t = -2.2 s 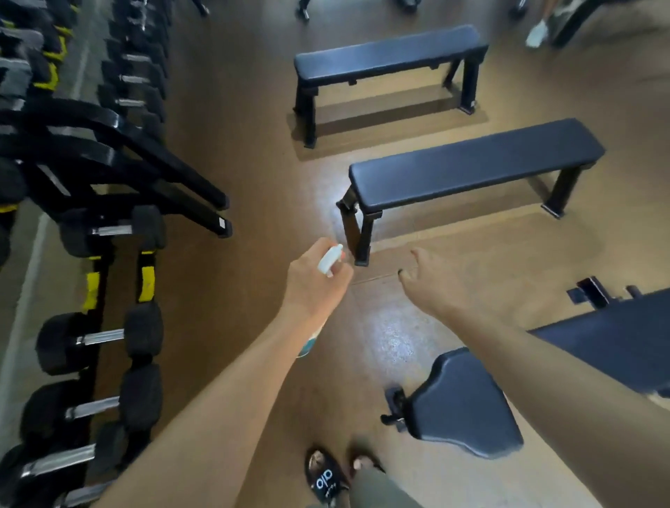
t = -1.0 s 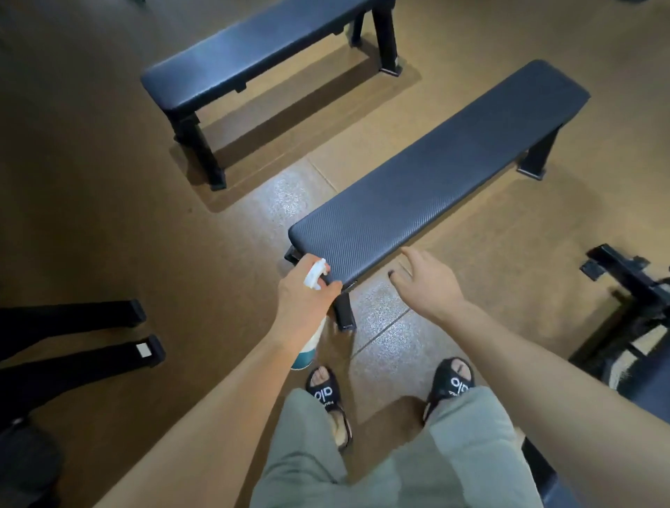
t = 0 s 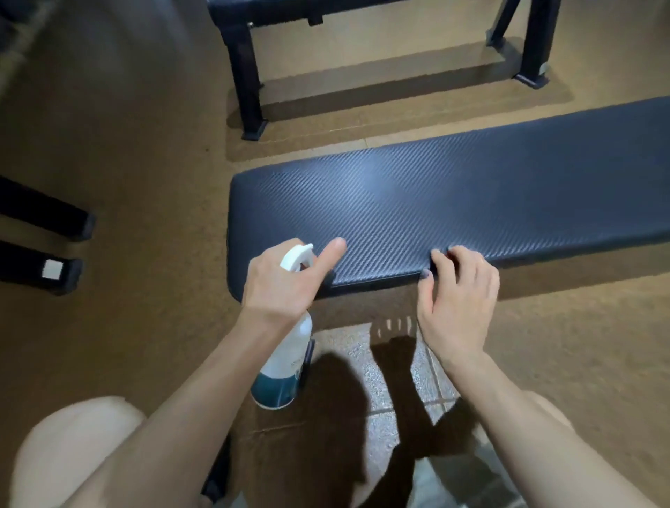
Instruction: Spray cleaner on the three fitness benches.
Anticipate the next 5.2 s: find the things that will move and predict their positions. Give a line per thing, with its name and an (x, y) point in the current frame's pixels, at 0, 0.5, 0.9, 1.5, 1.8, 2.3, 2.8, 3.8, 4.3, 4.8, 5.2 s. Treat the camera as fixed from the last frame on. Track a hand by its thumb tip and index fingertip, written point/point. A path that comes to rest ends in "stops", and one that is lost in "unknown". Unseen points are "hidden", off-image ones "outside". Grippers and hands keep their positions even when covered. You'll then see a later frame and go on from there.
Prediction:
white and teal spray bottle: (287, 340) (296, 369) (262, 348) (380, 325) (455, 317) (485, 329) (524, 334) (605, 308) (612, 274) outside outside
left hand: (336, 239)/(316, 277) (298, 260)/(302, 306) (294, 238)/(289, 288) (413, 208)/(404, 259) (488, 279)/(478, 258) (526, 268)/(515, 259) (557, 262)/(537, 263) (655, 242)/(632, 243) outside outside outside
right hand: (433, 269)/(441, 256) (437, 272)/(443, 257) (432, 271)/(439, 257) (353, 356)/(376, 302) (434, 335)/(447, 278) (611, 234)/(613, 247) (610, 238)/(609, 240) (665, 239)/outside outside outside outside

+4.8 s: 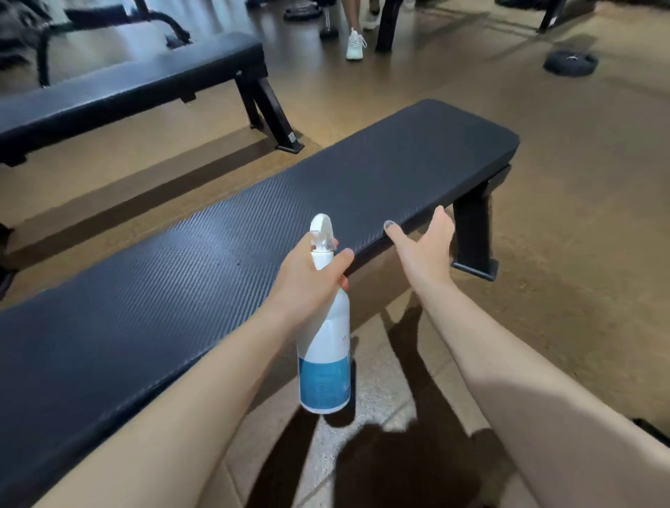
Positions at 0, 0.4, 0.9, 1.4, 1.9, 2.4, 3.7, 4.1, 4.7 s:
white and teal spray bottle: (325, 325) (383, 292) (403, 256) (402, 232) (401, 239) (371, 140) hidden outside outside
left hand: (348, 247)/(338, 249) (398, 215)/(382, 232) (430, 187)/(412, 202) (422, 163)/(410, 173) (427, 171)/(415, 181) (423, 33)/(388, 64) unknown
right hand: (390, 221)/(436, 203) (388, 226)/(434, 198) (410, 205)/(439, 190) (462, 173)/(485, 160) (455, 175)/(482, 159) (427, 80)/(413, 97) unknown

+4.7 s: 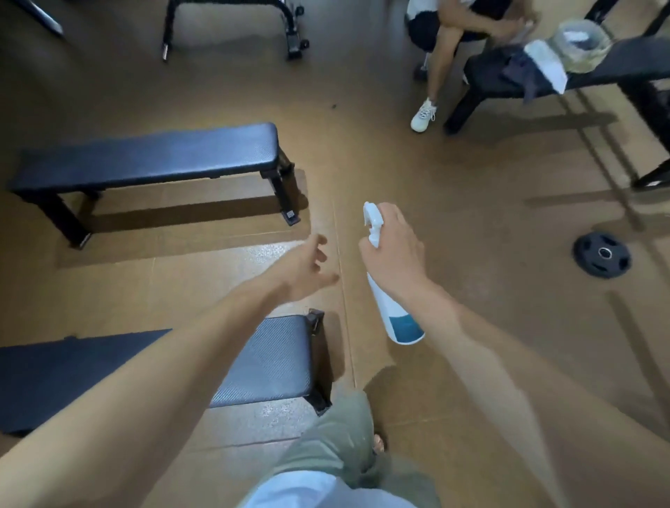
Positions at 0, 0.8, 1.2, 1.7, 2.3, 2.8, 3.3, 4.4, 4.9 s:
white and teal spray bottle: (387, 288) (324, 117) (282, 102) (239, 138) (250, 180) (251, 176) (246, 179) (184, 191) (167, 193)
left hand: (341, 278)/(326, 243) (255, 116)/(229, 108) (228, 91)/(207, 89) (209, 127)/(196, 121) (225, 157)/(219, 151) (226, 157)/(219, 152) (212, 164)/(195, 158) (165, 174)/(142, 160) (159, 173)/(141, 162)
right hand: (375, 239)/(373, 229) (303, 101)/(296, 91) (261, 92)/(256, 82) (232, 125)/(233, 122) (248, 166)/(249, 160) (246, 164)/(246, 157) (242, 166)/(241, 161) (178, 174)/(177, 171) (164, 178)/(161, 175)

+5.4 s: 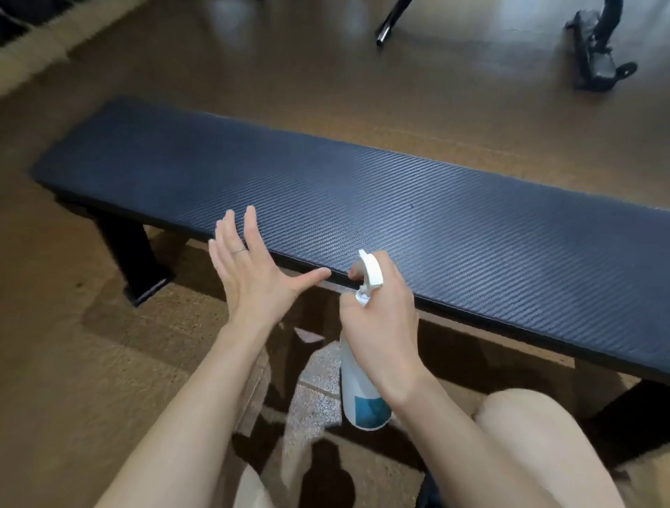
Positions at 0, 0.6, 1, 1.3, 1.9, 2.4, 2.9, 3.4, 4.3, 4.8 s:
white and teal spray bottle: (362, 351) (335, 328) (304, 329) (235, 331) (181, 294) (139, 273) (147, 271) (212, 293) hidden hidden
left hand: (325, 266)/(249, 214) (303, 263)/(250, 232) (270, 253)/(220, 224) (181, 230)/(121, 204) (169, 227)/(116, 203) (138, 212)/(81, 190) (139, 213)/(85, 192) (156, 219)/(88, 195) unknown
right hand: (355, 294)/(354, 276) (321, 285)/(318, 269) (296, 277)/(295, 262) (223, 275)/(223, 267) (150, 247)/(154, 235) (99, 231)/(109, 221) (106, 224)/(113, 213) (195, 240)/(202, 229) unknown

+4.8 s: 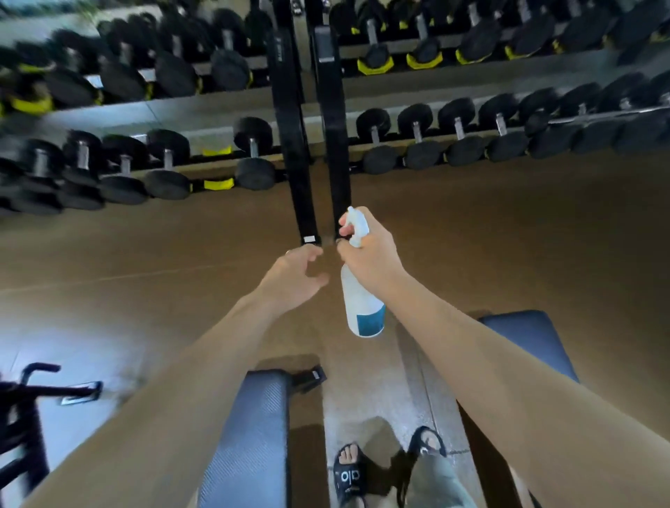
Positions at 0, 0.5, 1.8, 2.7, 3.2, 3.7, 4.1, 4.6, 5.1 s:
white and teal spray bottle: (361, 283) (298, 183) outside outside outside outside outside outside outside
left hand: (326, 276)/(322, 249) (242, 195)/(231, 185) outside outside outside outside outside outside outside
right hand: (345, 238)/(344, 227) (266, 150)/(259, 142) outside outside outside outside outside outside outside

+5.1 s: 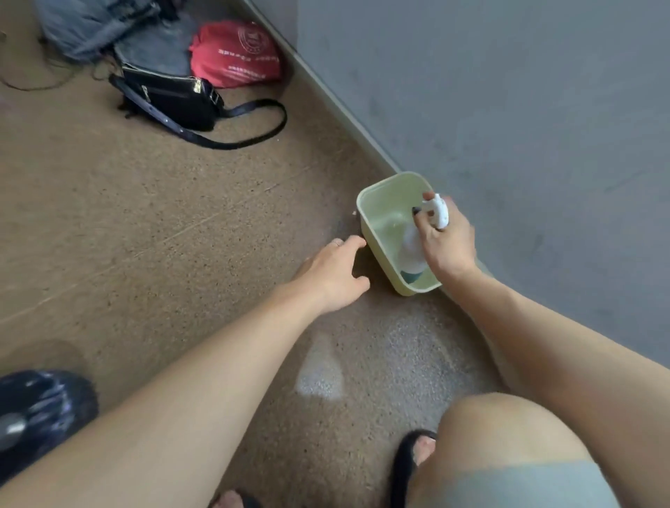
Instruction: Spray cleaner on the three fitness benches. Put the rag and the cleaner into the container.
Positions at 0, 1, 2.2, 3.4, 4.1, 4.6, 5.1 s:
white and teal spray bottle: (418, 245) (425, 259) stops
blue-green rag: outside outside (80, 239) (403, 228) (403, 229) (398, 227) (389, 228)
left hand: (366, 276)/(362, 240) (114, 286)/(90, 252) (36, 198)/(35, 231) (377, 220)/(379, 215) (344, 157)/(341, 144) (391, 249)/(390, 254) (392, 262)/(393, 251)
right hand: (421, 210)/(421, 197) (84, 252)/(84, 244) (136, 242)/(101, 208) (415, 209)/(399, 205) (426, 181)/(413, 175) (399, 201)/(413, 182) (415, 233)/(399, 210)

